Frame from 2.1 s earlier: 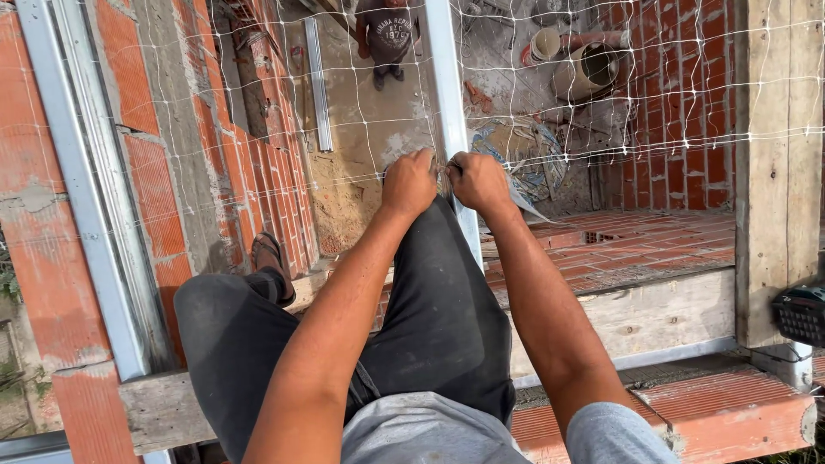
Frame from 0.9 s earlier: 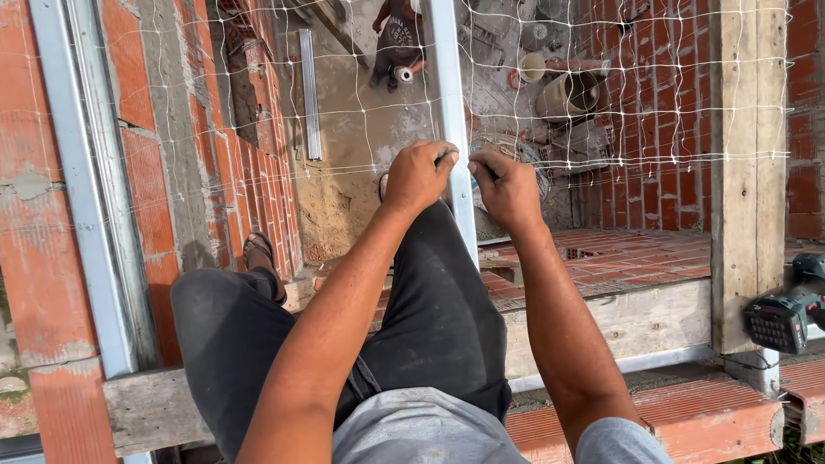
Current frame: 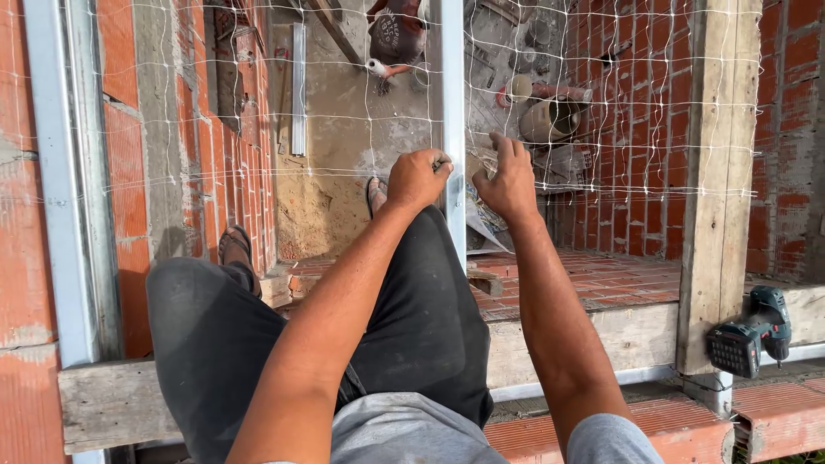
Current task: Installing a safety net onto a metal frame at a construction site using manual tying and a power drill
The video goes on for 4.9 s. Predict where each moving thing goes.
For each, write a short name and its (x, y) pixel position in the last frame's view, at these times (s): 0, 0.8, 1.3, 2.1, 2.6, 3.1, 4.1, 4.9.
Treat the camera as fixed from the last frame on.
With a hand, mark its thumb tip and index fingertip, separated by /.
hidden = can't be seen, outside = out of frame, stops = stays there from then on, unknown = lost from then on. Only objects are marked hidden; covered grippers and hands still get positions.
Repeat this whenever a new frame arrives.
left hand: (447, 166)/(449, 163) (443, 164)/(443, 162) (437, 154)/(436, 150) (441, 166)/(444, 164) (436, 171)/(435, 171) (430, 172)/(430, 180) (436, 163)/(437, 161) (434, 164)/(431, 167)
right hand: (482, 174)/(491, 137) (455, 179)/(461, 172) (452, 178)/(452, 174) (452, 170)/(451, 168) (453, 176)/(457, 179) (434, 177)/(432, 182) (447, 172)/(449, 148) (446, 165)/(443, 158)

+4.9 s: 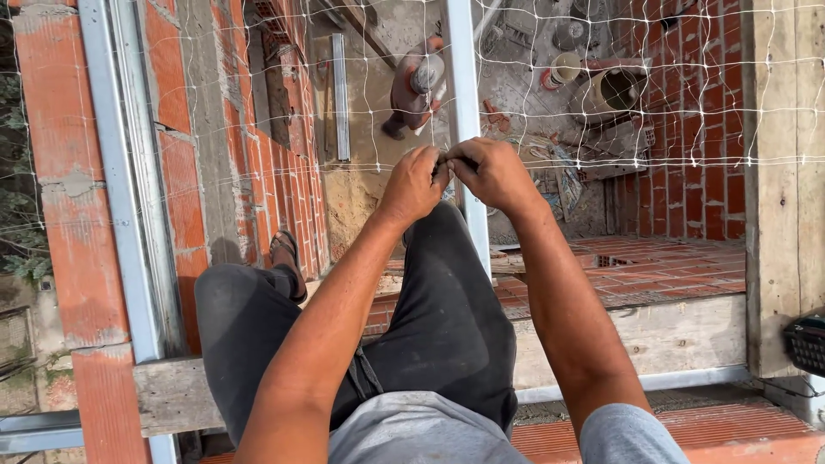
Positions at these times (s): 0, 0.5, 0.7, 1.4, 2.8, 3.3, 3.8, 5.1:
right hand: (453, 163)/(449, 157) (454, 166)/(454, 164) (452, 167)/(453, 163) (449, 170)/(451, 165) (445, 167)/(449, 164) (445, 169)/(448, 161) (442, 170)/(442, 167) (455, 174)/(456, 177)

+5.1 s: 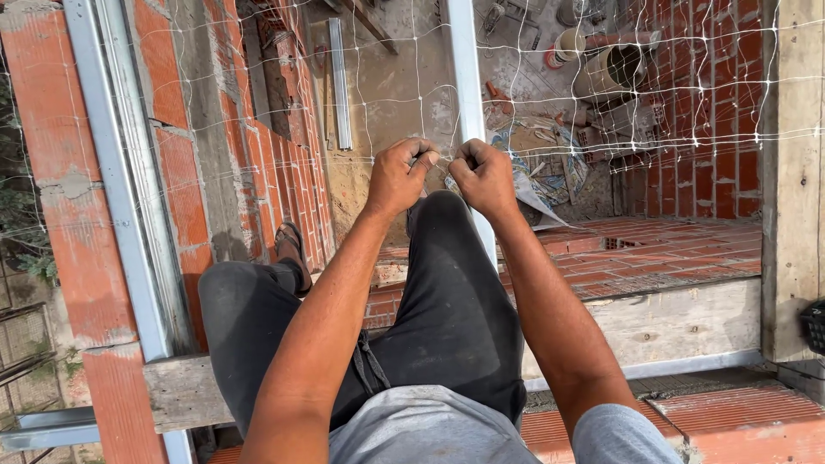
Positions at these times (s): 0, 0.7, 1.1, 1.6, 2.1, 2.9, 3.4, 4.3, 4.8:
white safety net: (451, 75) (450, 76) (449, 77) (450, 77) (448, 78) (445, 77) (450, 76) (429, 76) (423, 74)
right hand: (458, 163)/(459, 166) (449, 167)/(448, 166) (447, 158)/(446, 160) (439, 157)/(440, 161) (445, 159)/(450, 164) (449, 165)/(451, 168) (443, 156)/(441, 158) (445, 151)/(449, 151) (432, 151)/(427, 147)

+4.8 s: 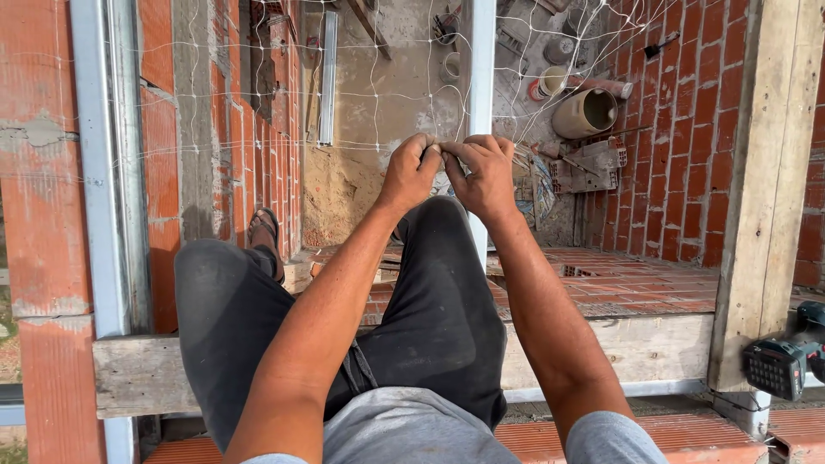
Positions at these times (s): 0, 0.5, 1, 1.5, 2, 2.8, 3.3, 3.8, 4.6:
white safety net: (449, 77) (453, 83) (457, 88) (464, 88) (465, 87) (466, 88) (469, 90) stops
left hand: (436, 145)/(441, 151) (431, 157)/(429, 160) (434, 161)/(433, 163) (448, 159)/(447, 161) (448, 156)/(450, 160) (457, 156)/(458, 160) (451, 151)/(455, 159) (461, 150)/(460, 154) (459, 164)/(456, 163)
right hand: (446, 154)/(443, 149) (441, 162)/(443, 159) (444, 168)/(449, 165) (453, 165)/(458, 163) (460, 159)/(460, 156) (465, 160)/(468, 163) (462, 160)/(464, 152) (467, 163)/(470, 162) (476, 166)/(474, 164)

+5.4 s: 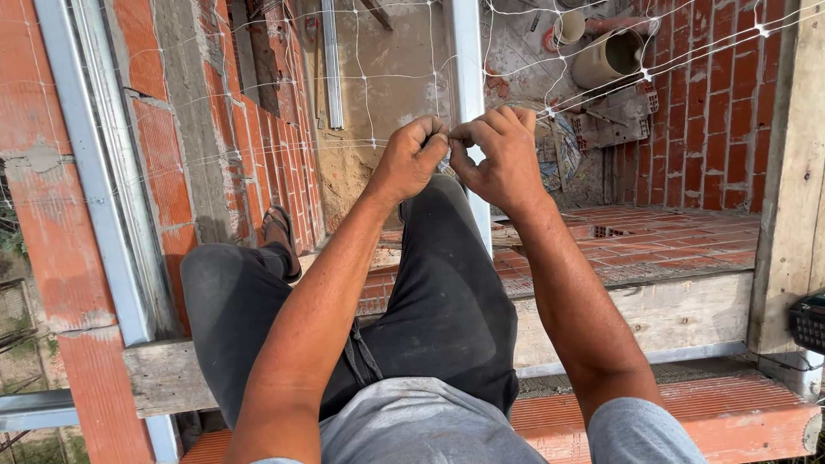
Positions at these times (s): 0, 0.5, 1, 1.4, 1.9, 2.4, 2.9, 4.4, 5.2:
white safety net: (450, 64) (447, 63) (448, 65) (452, 63) (454, 67) (453, 69) (454, 70) (465, 85) (457, 110)
left hand: (442, 140)/(447, 147) (454, 135)/(456, 143) (447, 141)/(442, 141) (443, 145)/(440, 144) (440, 159)/(436, 153) (445, 161)/(445, 148) (440, 156)/(442, 154) (448, 160)/(451, 155) (447, 173)/(446, 170)
right hand: (453, 139)/(455, 142) (471, 147)/(469, 146) (478, 152)/(478, 149) (465, 148)/(470, 150) (484, 148)/(482, 157) (486, 151)/(482, 161) (490, 152)/(485, 163) (495, 141)/(491, 145) (482, 183)/(482, 192)

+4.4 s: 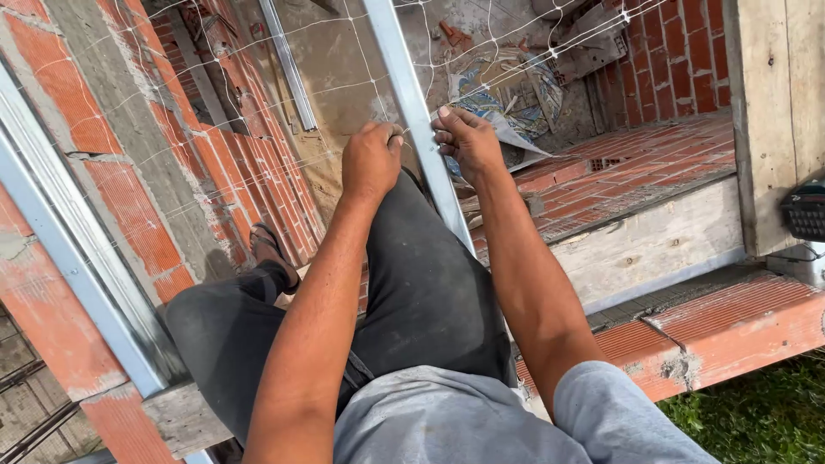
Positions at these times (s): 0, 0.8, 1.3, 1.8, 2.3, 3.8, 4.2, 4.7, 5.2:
white safety net: (393, 58) (395, 85) (395, 83) (394, 86) (395, 87) (394, 88) (393, 87) (395, 86) (386, 61)
left hand: (398, 140)/(400, 134) (403, 152)/(402, 149) (404, 152)/(407, 147) (404, 153)/(406, 151) (405, 152)/(403, 151) (406, 154)/(406, 152) (409, 153)/(410, 151) (405, 153)/(403, 150) (376, 153)/(365, 133)
right hand: (439, 108)/(439, 112) (442, 153)/(445, 162) (448, 148)/(447, 155) (446, 149)/(448, 155) (447, 152)/(451, 157) (439, 153)/(445, 155) (449, 155)/(455, 157) (442, 153)/(447, 157) (454, 176)/(460, 177)

